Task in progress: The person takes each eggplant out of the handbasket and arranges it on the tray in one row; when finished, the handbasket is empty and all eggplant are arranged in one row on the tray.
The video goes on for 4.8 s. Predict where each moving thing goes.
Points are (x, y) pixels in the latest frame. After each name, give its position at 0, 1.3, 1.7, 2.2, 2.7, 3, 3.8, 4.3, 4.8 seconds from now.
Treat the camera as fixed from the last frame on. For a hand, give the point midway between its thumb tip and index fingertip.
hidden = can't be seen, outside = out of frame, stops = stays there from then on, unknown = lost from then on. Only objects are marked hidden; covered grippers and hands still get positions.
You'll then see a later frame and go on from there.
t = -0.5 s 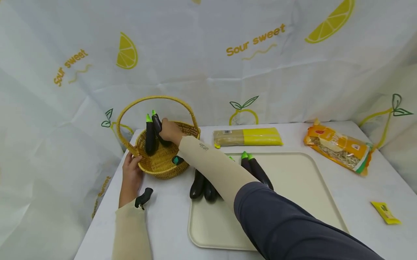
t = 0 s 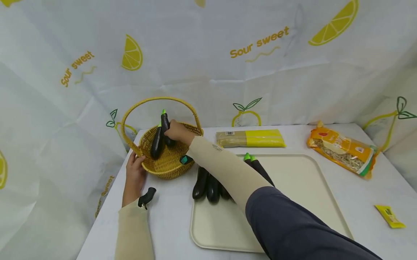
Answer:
dark purple eggplant with green stem: (167, 129) (226, 145) (256, 152) (279, 169) (279, 180) stops
right hand: (172, 128) (229, 142) (260, 147) (283, 162) (282, 172) (283, 164) (196, 138) (173, 131) (167, 137)

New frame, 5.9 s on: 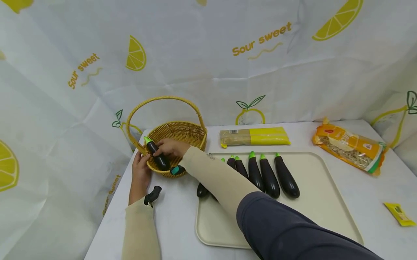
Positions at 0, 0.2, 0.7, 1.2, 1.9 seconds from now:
dark purple eggplant with green stem: (157, 154) (159, 150) (177, 144) (226, 140) (294, 155)
right hand: (158, 151) (161, 146) (179, 139) (228, 134) (296, 145)

